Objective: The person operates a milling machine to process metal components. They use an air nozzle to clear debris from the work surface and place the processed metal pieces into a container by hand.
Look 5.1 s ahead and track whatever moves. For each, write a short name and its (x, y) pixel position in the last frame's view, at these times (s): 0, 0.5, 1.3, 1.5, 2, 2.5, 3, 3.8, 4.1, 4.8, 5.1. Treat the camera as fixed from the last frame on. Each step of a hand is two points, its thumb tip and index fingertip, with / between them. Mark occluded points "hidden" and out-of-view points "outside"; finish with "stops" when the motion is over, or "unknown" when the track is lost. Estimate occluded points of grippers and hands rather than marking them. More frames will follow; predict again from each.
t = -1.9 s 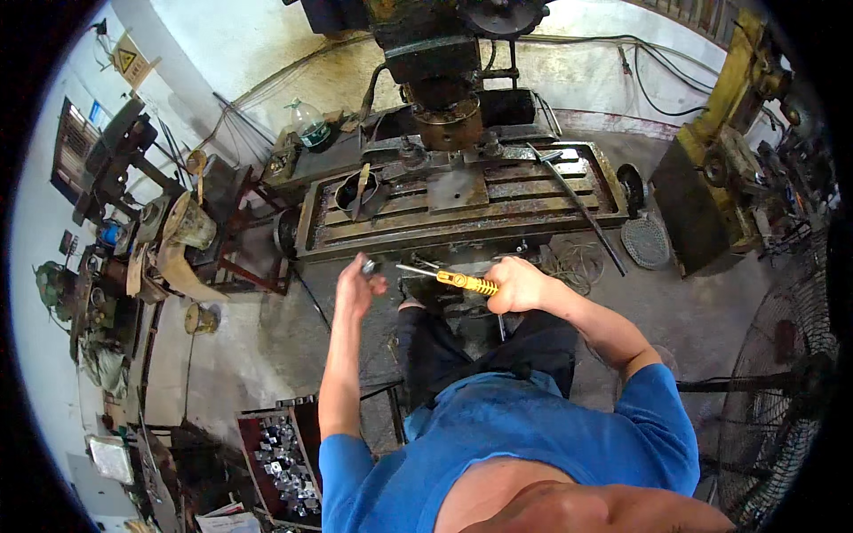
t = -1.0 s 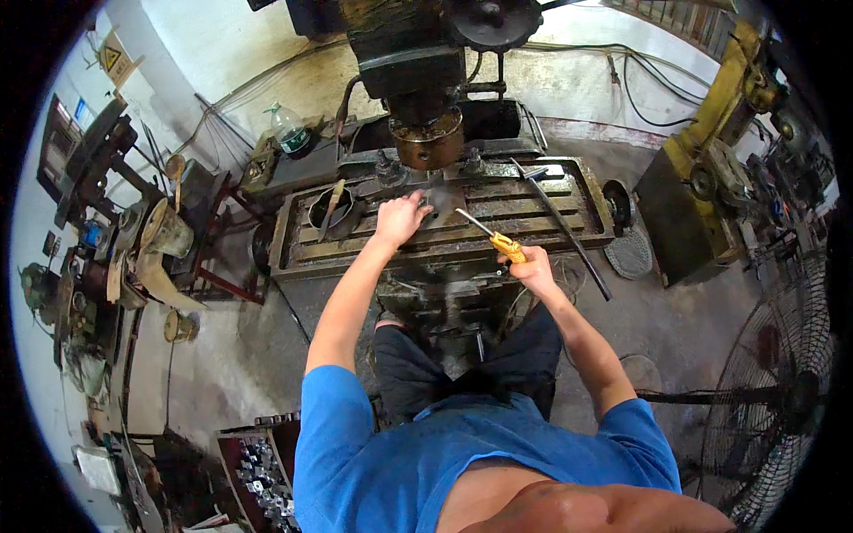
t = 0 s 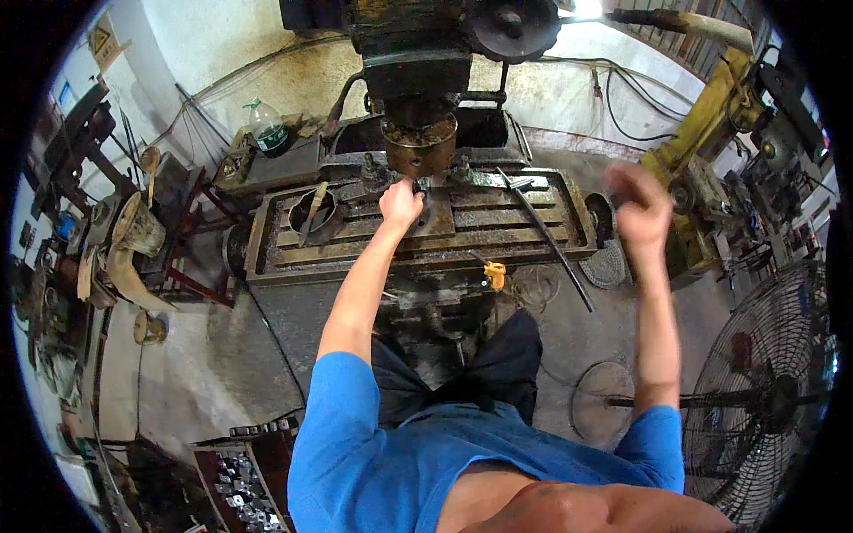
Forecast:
yellow air blow gun: (494, 273) (494, 273) (494, 273) (494, 273) (494, 273) (494, 273) (494, 273) (494, 273) (494, 273) (501, 249) (456, 210)
long feed lever with pale grip: (660, 20) (637, 100) (618, 114) (629, 118) (611, 100) (614, 109) (617, 105) (657, 42) (665, 29) stops
small square metal block: hidden hidden hidden hidden hidden hidden hidden (214, 466) (194, 440) (221, 371) (225, 375)
left hand: (419, 195)/(409, 187) (420, 194)/(405, 194) (389, 215)/(381, 197) (318, 289)/(314, 272) (217, 459)/(214, 458) (238, 452)/(233, 451) (228, 447)/(228, 448) (210, 463)/(210, 463) (187, 441)/(187, 437) (209, 370)/(213, 370) (213, 373)/(216, 370)
right hand: (622, 204)/(620, 168) (715, 203)/(705, 185) (668, 211)/(671, 206) (676, 202)/(665, 186) (673, 185)/(663, 183) (669, 188)/(660, 183) (677, 182)/(669, 186) (736, 57)/(722, 35) (567, 266)/(563, 245) (504, 281)/(497, 259) (470, 234)/(478, 229)

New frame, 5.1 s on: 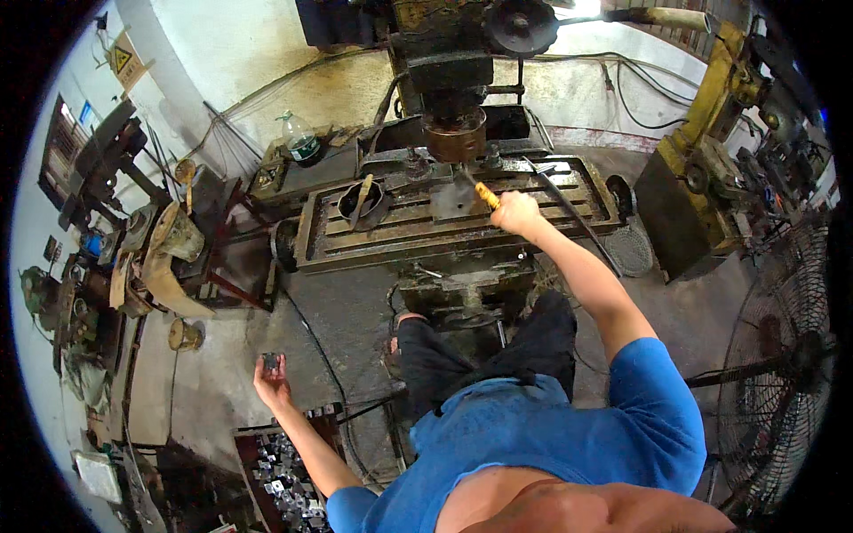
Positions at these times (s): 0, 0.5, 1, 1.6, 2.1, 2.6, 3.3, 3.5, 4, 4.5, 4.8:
yellow air blow gun: (486, 195) (441, 326) (427, 341) (495, 208) (525, 236) (527, 249) stops
long feed lever with pale grip: (640, 16) (640, 16) (640, 16) (640, 16) (640, 16) (640, 16) (625, 47) (612, 68) (614, 87) stops
small square metal block: (271, 362) (329, 330) (351, 328) (422, 241) (450, 195) (460, 187) (453, 179) (450, 181) (449, 180) hidden hidden
left hand: (259, 361)/(262, 359) (317, 334)/(320, 330) (335, 322)/(346, 326) (427, 229)/(423, 233) (451, 205)/(443, 195) (458, 191)/(457, 183) (460, 184)/(445, 181) (458, 187)/(441, 188) (459, 187)/(442, 189) (432, 188)/(424, 176) (361, 218)/(348, 203)
right hand: (501, 215)/(508, 211) (482, 337)/(477, 323) (470, 349)/(465, 336) (511, 224)/(517, 223) (532, 253)/(527, 246) (549, 273)/(546, 260) (718, 89)/(696, 59) (698, 132)/(687, 113) (672, 157)/(672, 153) (670, 155)/(671, 155) (671, 153)/(672, 145)

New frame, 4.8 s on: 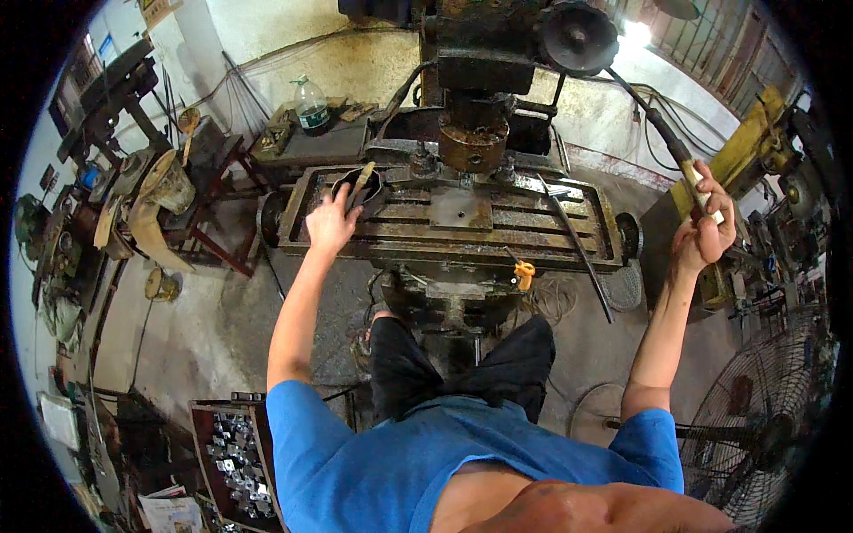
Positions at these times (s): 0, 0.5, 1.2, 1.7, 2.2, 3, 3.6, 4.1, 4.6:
yellow air blow gun: (524, 273) (524, 273) (524, 273) (524, 273) (524, 273) (524, 273) (524, 273) (522, 269) (520, 251)
long feed lever with pale grip: (668, 136) (670, 142) (665, 146) (653, 148) (647, 149) (674, 128) (710, 90) (703, 70) (703, 70)
small oil brush: (357, 188) (381, 184) (446, 187) (450, 197) (449, 199) (458, 189) (425, 182) (359, 180) (358, 189)
left hand: (356, 206)/(345, 186) (368, 205)/(374, 207) (438, 190)/(435, 188) (429, 209)/(431, 209) (430, 205)/(434, 206) (442, 198)/(441, 196) (410, 196)/(407, 192) (354, 198)/(350, 192) (235, 271)/(230, 260)
right hand: (703, 218)/(706, 210) (701, 218)/(703, 209) (695, 220)/(694, 217) (677, 230)/(679, 229) (670, 229)/(670, 232) (721, 191)/(711, 187) (759, 159)/(776, 142) (519, 285)/(519, 287) (527, 283)/(521, 256)

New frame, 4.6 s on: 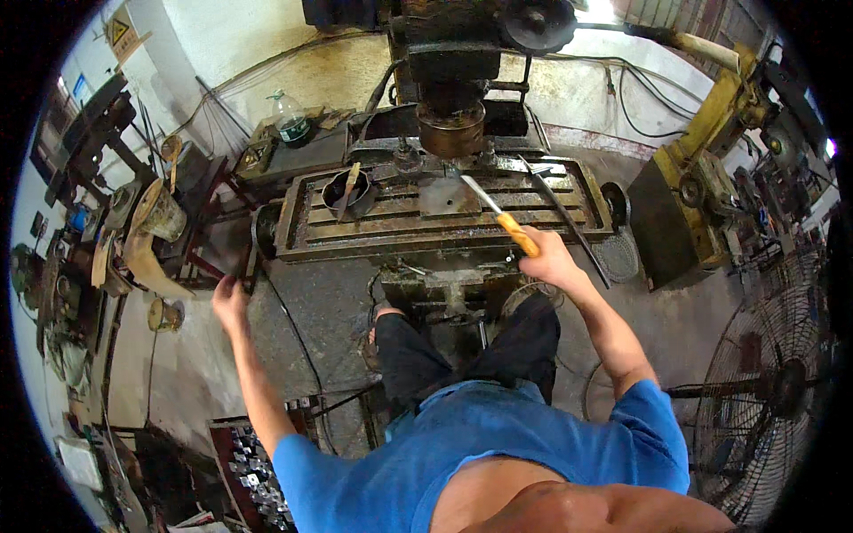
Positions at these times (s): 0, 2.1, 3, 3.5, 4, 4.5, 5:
yellow air blow gun: (513, 229) (473, 271) (503, 220) (527, 232) (519, 252) stops
long feed lever with pale grip: (666, 37) (666, 37) (666, 37) (666, 37) (666, 37) (664, 25) (639, 93)
small square metal block: hidden (226, 434) (400, 233) (450, 190) (452, 176) (446, 168) (444, 170)
left hand: (238, 282)/(231, 271) (227, 441)/(223, 434) (396, 236)/(402, 229) (444, 193)/(446, 181) (451, 183)/(447, 175) (450, 177)/(435, 173) (451, 180)/(436, 179)
right hand: (524, 260)/(514, 235) (507, 290)/(497, 275) (520, 256)/(524, 251) (535, 250)/(523, 239) (549, 282)/(545, 268) (759, 72)/(738, 30) (697, 178)/(694, 161)

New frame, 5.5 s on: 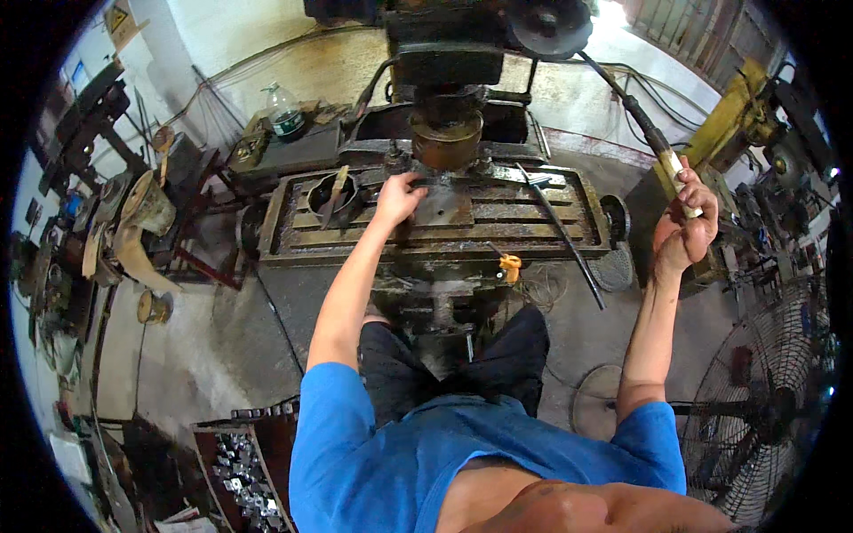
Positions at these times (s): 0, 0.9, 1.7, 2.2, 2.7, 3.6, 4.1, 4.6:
yellow air blow gun: (510, 266) (510, 266) (510, 266) (510, 266) (510, 266) (527, 261) (467, 199) (492, 215)
long feed lever with pale grip: (648, 127) (637, 116) (658, 110) (662, 105) (679, 44) (685, 34) stops
small square metal block: hidden hidden (216, 442) (230, 344) (224, 347) (257, 339) (258, 352) (310, 307)
left hand: (426, 193)/(420, 183) (231, 439)/(224, 439) (209, 446)/(212, 440) (218, 338)/(224, 337) (233, 341)/(224, 337) (245, 332)/(253, 333) (248, 340)/(250, 344) (303, 295)/(307, 296)
right hand: (693, 216)/(690, 203) (680, 203)/(674, 189) (707, 188)/(704, 168) (717, 165)/(715, 153) (755, 92)/(752, 63) (519, 275)/(519, 259) (479, 217)/(488, 215) (503, 237)/(514, 233)

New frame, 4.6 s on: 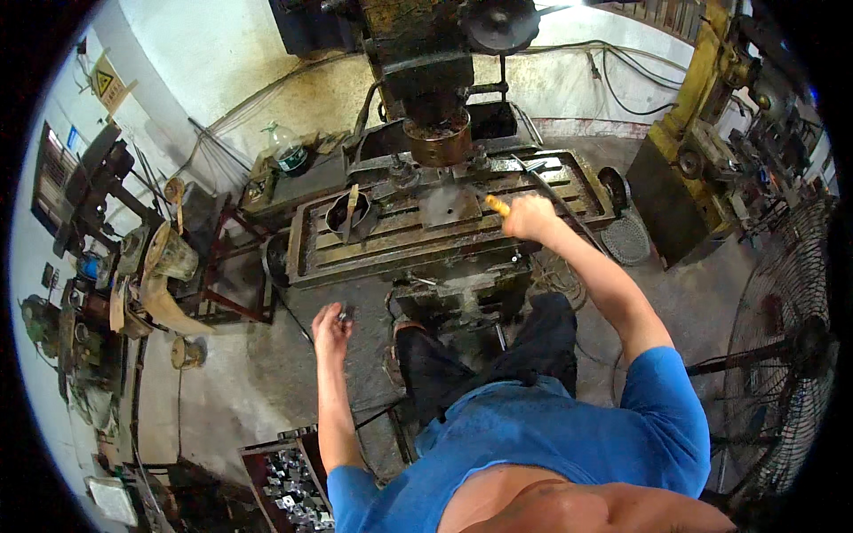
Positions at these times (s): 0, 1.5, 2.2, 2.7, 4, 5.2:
yellow air blow gun: (496, 204) (523, 252) stops
long feed lever with pale grip: outside outside (614, 76) (617, 72) (616, 78) (604, 98)
small oil brush: (349, 211) (349, 211) (349, 211) (349, 211) (380, 202) (366, 203)
small square metal block: (343, 316) (447, 185) (439, 184) (440, 182) hidden hidden
left hand: (335, 306)/(339, 307) (448, 192)/(441, 183) (448, 189)/(428, 191) (448, 188)/(430, 191) (364, 217)/(366, 213) (352, 216)/(352, 211)
right hand: (510, 222)/(520, 218) (581, 259)/(573, 243) (678, 141)/(676, 130) (680, 126)/(680, 122) (671, 141)/(672, 134) (652, 172)/(654, 169)

